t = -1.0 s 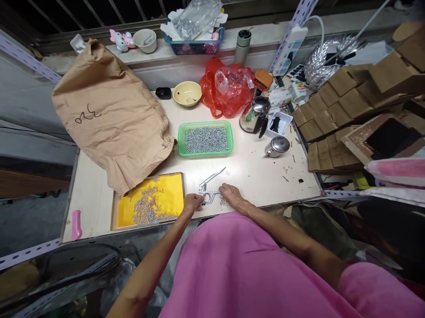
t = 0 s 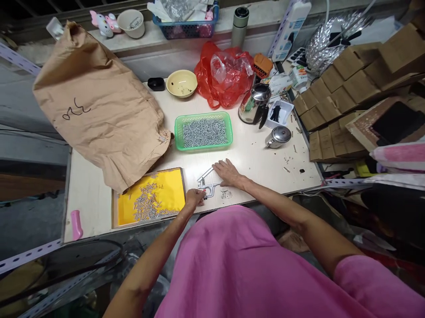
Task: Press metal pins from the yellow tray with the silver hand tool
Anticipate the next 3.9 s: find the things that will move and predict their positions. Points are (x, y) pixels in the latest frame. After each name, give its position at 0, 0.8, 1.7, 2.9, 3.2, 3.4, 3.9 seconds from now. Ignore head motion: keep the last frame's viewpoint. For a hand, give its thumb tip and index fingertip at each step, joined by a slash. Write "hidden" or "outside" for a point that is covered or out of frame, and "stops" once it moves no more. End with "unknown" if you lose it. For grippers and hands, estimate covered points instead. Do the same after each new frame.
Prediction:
silver hand press pliers: (207, 183) (214, 182) (202, 184) (208, 181) (208, 184) (202, 197) (206, 190)
left hand: (207, 193)/(204, 196) (215, 187)/(216, 176) (220, 183)/(220, 184) (205, 214)/(210, 208) (154, 204)/(156, 202) (151, 200)/(151, 200) (160, 196)/(162, 196)
right hand: (221, 185)/(211, 167) (221, 183)/(216, 174) (225, 181)/(224, 182) (201, 199)/(202, 200) (195, 194)/(197, 196) (191, 168)/(190, 167) (222, 193)/(221, 191)

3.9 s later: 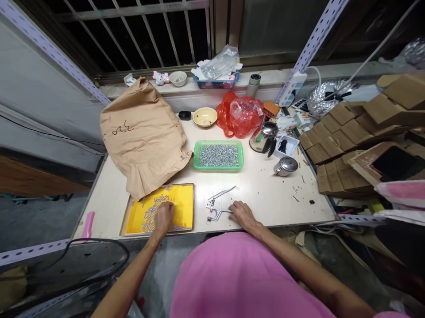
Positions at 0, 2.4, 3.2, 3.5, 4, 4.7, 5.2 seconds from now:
silver hand press pliers: (216, 206) (223, 203) (231, 201) (232, 202) (217, 200) (220, 203) (221, 199)
right hand: (232, 213)/(230, 210) (235, 209)/(229, 188) (234, 205)/(233, 197) (237, 207)/(234, 197) (236, 197)/(235, 199) (237, 189)/(235, 191) (214, 215)/(215, 216)

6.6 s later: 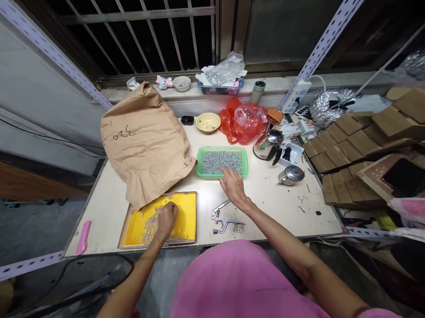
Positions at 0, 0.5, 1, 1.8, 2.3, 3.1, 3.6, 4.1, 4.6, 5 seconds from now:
left hand: (175, 207)/(176, 209) (207, 222)/(209, 224) (209, 222)/(211, 223) (221, 223)/(217, 226) (220, 225)/(218, 226) stops
right hand: (220, 180)/(218, 173) (239, 223)/(237, 218) (242, 222)/(237, 222) (243, 222)/(237, 221) (244, 222)/(238, 222) (242, 221)/(236, 220) (237, 223)/(229, 199) (236, 223)/(230, 199) (236, 223)/(232, 200) (236, 222)/(235, 208)

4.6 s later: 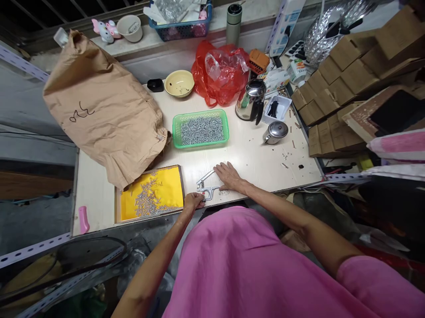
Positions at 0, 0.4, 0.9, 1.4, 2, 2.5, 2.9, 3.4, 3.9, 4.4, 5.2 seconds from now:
silver hand press pliers: (206, 185) (206, 186) (218, 183) (199, 183) (206, 179) (204, 178) (202, 185) (201, 183) (207, 178) stops
left hand: (205, 196)/(204, 197) (204, 194)/(203, 196) (217, 186)/(218, 179) (218, 181)/(218, 182) (220, 192)/(225, 185) (193, 205)/(197, 201) (150, 191)/(153, 189) (149, 184)/(153, 185) unknown
right hand: (220, 189)/(213, 169) (219, 188)/(217, 176) (223, 183)/(221, 179) (222, 178)/(221, 180) (222, 163)/(219, 165) (200, 194)/(202, 195) (192, 182)/(192, 184) (213, 184)/(211, 182) (223, 181)/(220, 181) stops

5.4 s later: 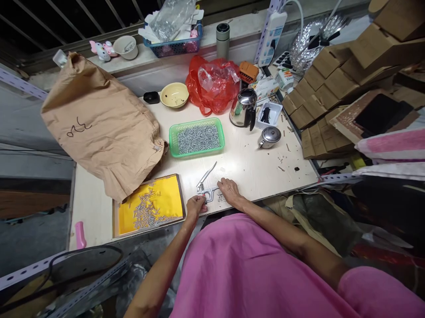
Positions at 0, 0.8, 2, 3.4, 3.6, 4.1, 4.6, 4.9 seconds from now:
silver hand press pliers: (206, 186) (206, 186) (206, 187) (208, 190) (208, 191) (218, 186) (202, 187) (201, 185)
left hand: (207, 197)/(205, 199) (206, 198)/(203, 201) (207, 199)/(204, 202) (208, 201)/(206, 205) (209, 198)/(208, 198) (219, 190)/(219, 179) (217, 184)/(220, 185) (217, 184)/(220, 182)
right hand: (224, 187)/(220, 187) (225, 187)/(220, 186) (220, 190)/(209, 171) (220, 191)/(215, 177) (220, 189)/(217, 181) (224, 190)/(220, 178) (223, 179)/(222, 182) (221, 182)/(221, 179)

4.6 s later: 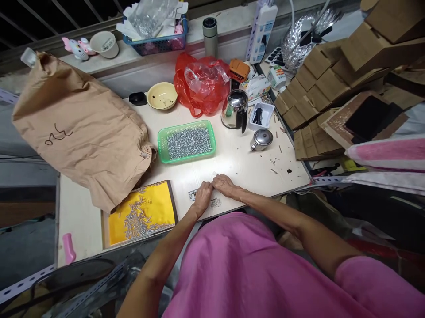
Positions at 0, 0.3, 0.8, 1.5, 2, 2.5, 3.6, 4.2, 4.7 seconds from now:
silver hand press pliers: (194, 194) (194, 193) (198, 194) (197, 193) (195, 194) (190, 206) (200, 196) stops
left hand: (210, 190)/(213, 191) (210, 190)/(213, 188) (218, 205)/(220, 197) (153, 218)/(157, 214) (141, 204)/(142, 205) (141, 202)/(143, 203) (197, 204)/(197, 207) (199, 204)/(197, 208) (199, 206)/(198, 209)
right hand: (215, 185)/(216, 187) (214, 188)/(214, 184) (213, 174)/(211, 176) (193, 210)/(194, 210) (187, 209)/(189, 209) (190, 190)/(185, 184) (223, 197)/(218, 197) (223, 197)/(218, 197) (215, 200)/(206, 181)

